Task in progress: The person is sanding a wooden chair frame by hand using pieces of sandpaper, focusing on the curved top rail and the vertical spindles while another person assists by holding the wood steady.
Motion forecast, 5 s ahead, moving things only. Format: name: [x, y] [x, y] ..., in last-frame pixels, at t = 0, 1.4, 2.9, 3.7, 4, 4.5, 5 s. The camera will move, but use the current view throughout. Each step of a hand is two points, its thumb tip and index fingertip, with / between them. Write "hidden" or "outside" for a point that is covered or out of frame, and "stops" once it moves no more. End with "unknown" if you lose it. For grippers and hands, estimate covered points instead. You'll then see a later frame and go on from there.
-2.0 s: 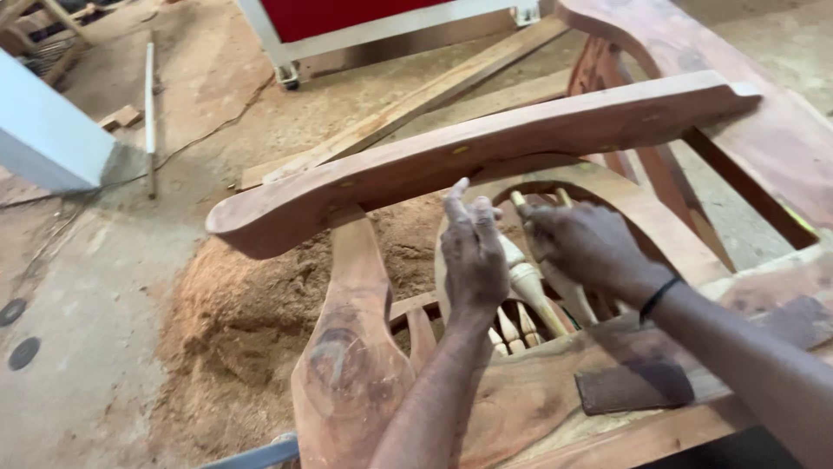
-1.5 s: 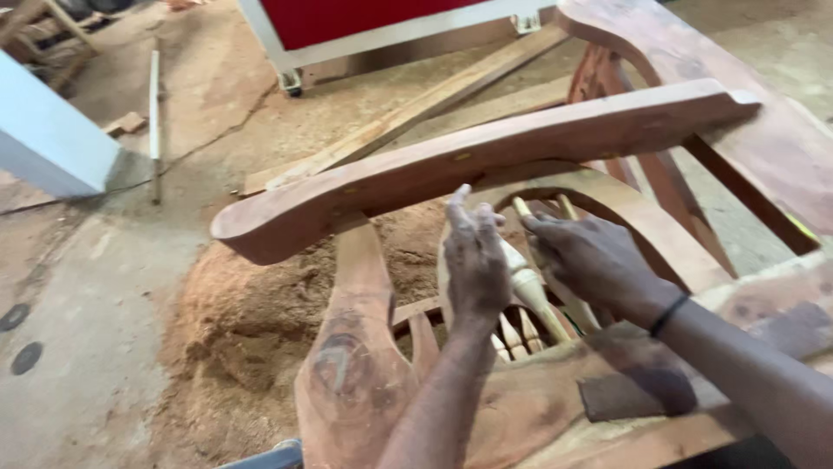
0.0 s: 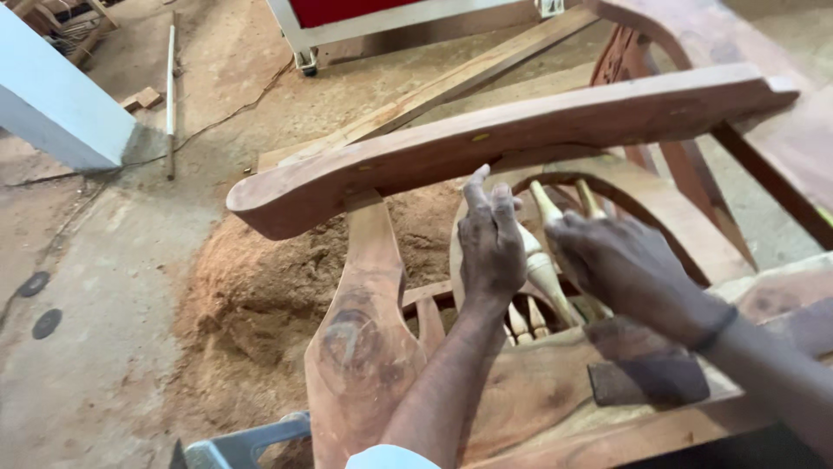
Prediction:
left hand: [499, 183]/[485, 161] [482, 180]/[476, 159] [504, 183]/[495, 164] [489, 182]/[479, 163] [479, 182]/[474, 163] [492, 177]/[484, 159] [506, 172]/[497, 151]
right hand: [555, 249]/[548, 232] [533, 211]/[528, 203] [576, 257]/[553, 226] [563, 261]/[546, 227] [544, 241]/[528, 220] [567, 248]/[551, 227] [560, 223]/[547, 209]

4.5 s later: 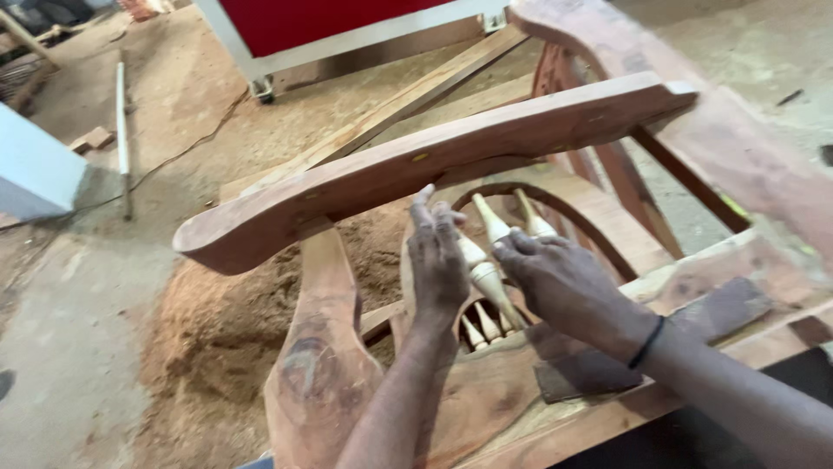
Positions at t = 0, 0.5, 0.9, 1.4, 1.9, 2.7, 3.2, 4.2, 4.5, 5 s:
left hand: [438, 204]/[433, 187] [449, 200]/[443, 179] [449, 197]/[447, 178] [444, 202]/[439, 183] [437, 204]/[436, 189] [426, 207]/[424, 188] [425, 207]/[413, 186] [382, 211]/[388, 187] [367, 212]/[383, 192] [413, 233]/[417, 229]
right hand: [513, 267]/[497, 248] [507, 243]/[494, 231] [507, 244]/[494, 232] [495, 233]/[481, 221] [498, 250]/[490, 221] [516, 277]/[486, 233] [498, 282]/[478, 251] [449, 280]/[425, 244] [464, 294]/[452, 264] [469, 373]/[454, 320]

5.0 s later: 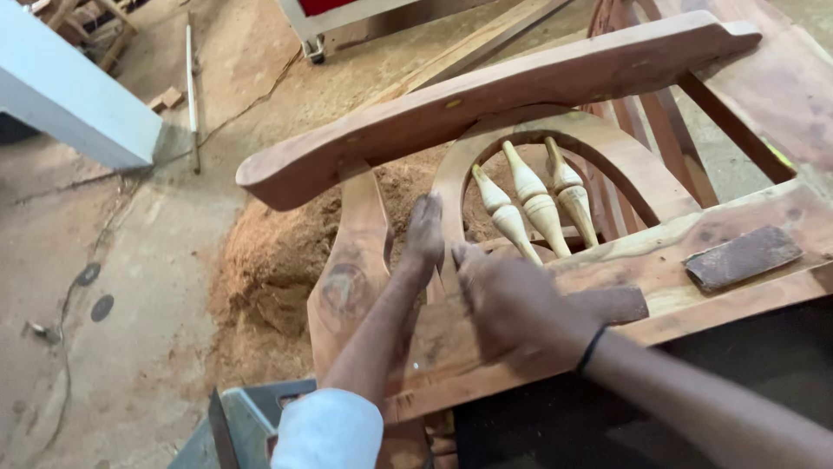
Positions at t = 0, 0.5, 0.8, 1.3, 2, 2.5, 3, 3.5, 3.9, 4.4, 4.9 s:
small brown folded sandpaper piece: [458, 255] [444, 263] [443, 214] [450, 265] [437, 229] [447, 260] [442, 215] [436, 199] [427, 201] [421, 272] [424, 282]
left hand: [433, 188]/[439, 186] [392, 189]/[458, 196] [393, 197]/[447, 203] [391, 190]/[447, 192] [387, 192]/[449, 195] [393, 187]/[460, 192] [390, 195]/[458, 194] [382, 201]/[447, 196] [375, 200]/[445, 198] [338, 174]/[371, 149] [317, 180]/[355, 157]
right hand: [484, 304]/[471, 261] [465, 295]/[449, 234] [451, 245]/[451, 224] [468, 282]/[455, 237] [460, 281]/[443, 213] [473, 299]/[452, 235] [455, 249]/[448, 208] [444, 232]/[444, 205] [435, 217]/[427, 201] [440, 269]/[414, 270] [442, 271]/[408, 288]

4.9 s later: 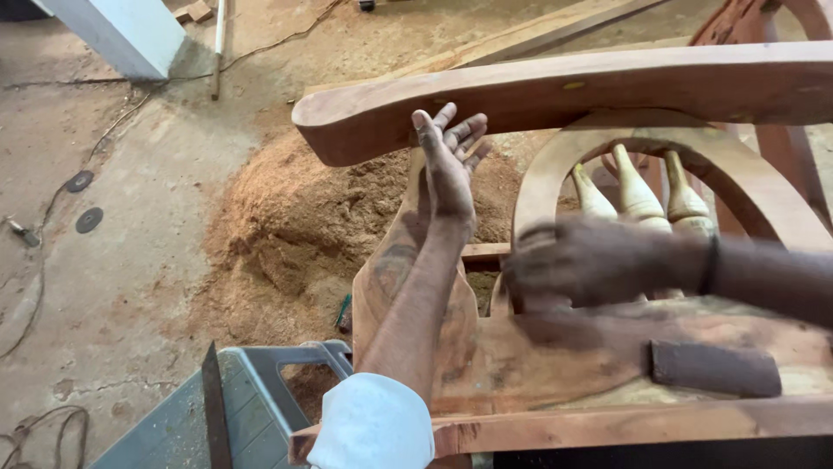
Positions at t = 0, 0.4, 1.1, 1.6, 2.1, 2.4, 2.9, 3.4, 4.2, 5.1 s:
small brown folded sandpaper piece: [513, 279] [504, 262] [512, 217] [505, 295] [518, 209] [497, 284] [518, 201] [517, 170] [509, 183] [508, 225]
left hand: [415, 122]/[450, 106] [413, 123]/[443, 106] [426, 119]/[453, 103] [431, 122]/[457, 105] [439, 131]/[461, 116] [438, 127]/[460, 111] [440, 131]/[460, 114] [434, 128]/[452, 111] [436, 121]/[461, 102] [437, 117]/[459, 99]
right hand: [538, 272]/[493, 282] [540, 259]/[492, 262] [549, 227]/[500, 232] [551, 297]/[510, 291] [563, 225]/[514, 209] [553, 285]/[503, 280] [552, 209]/[510, 210] [531, 171]/[531, 173] [567, 176]/[508, 185] [574, 233]/[509, 236]

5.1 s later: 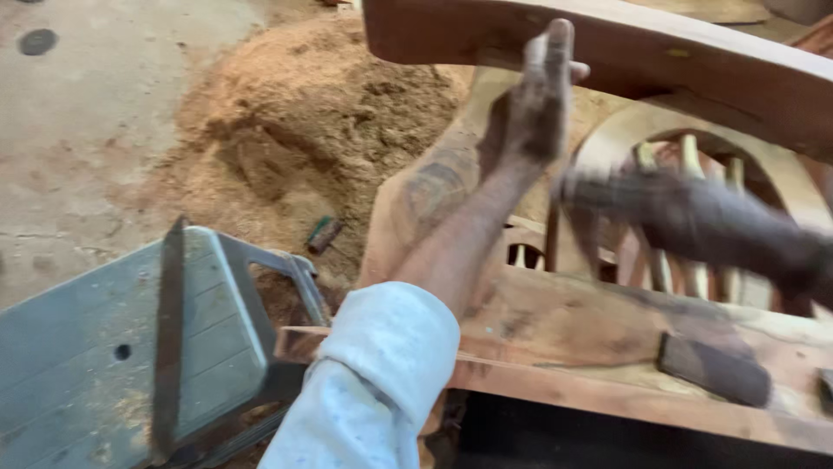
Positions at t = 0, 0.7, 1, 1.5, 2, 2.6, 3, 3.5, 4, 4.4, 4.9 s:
small brown folded sandpaper piece: [564, 186] [595, 124] [549, 195] [613, 107] [599, 123] [552, 178] [530, 228] [605, 144] [653, 140] [617, 186] [607, 220]
left hand: [545, 35]/[553, 32] [555, 41]/[569, 45] [551, 41]/[553, 41] [556, 43]/[561, 43] [555, 50]/[556, 43] [543, 39]/[548, 35] [541, 36]/[545, 33] [567, 28]/[566, 35] [578, 34]/[578, 31] [580, 37]/[581, 32] [600, 46]/[593, 38]
right hand: [630, 212]/[563, 198] [659, 171]/[593, 136] [619, 202]/[546, 202] [658, 143]/[621, 105] [656, 166]/[606, 129] [628, 188]/[546, 175] [584, 259]/[542, 233] [663, 177]/[603, 147] [632, 242]/[633, 174] [614, 263]/[634, 195] [608, 297]/[633, 198]

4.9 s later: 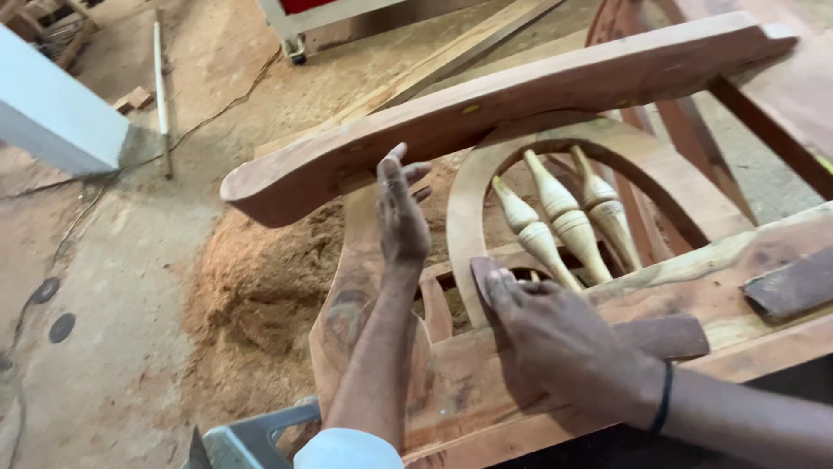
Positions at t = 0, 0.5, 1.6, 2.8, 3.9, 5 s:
small brown folded sandpaper piece: [483, 275] [483, 232] [666, 136] [659, 205] [584, 136] [650, 182]
left hand: [387, 168]/[400, 146] [399, 165]/[411, 142] [502, 281]/[433, 206] [469, 193]/[436, 193] [476, 194]/[444, 193] [478, 190]/[444, 190]
right hand: [519, 338]/[493, 246] [497, 267]/[478, 217] [711, 119]/[689, 109] [661, 211]/[683, 204] [582, 150]/[589, 138] [644, 181]/[654, 177]

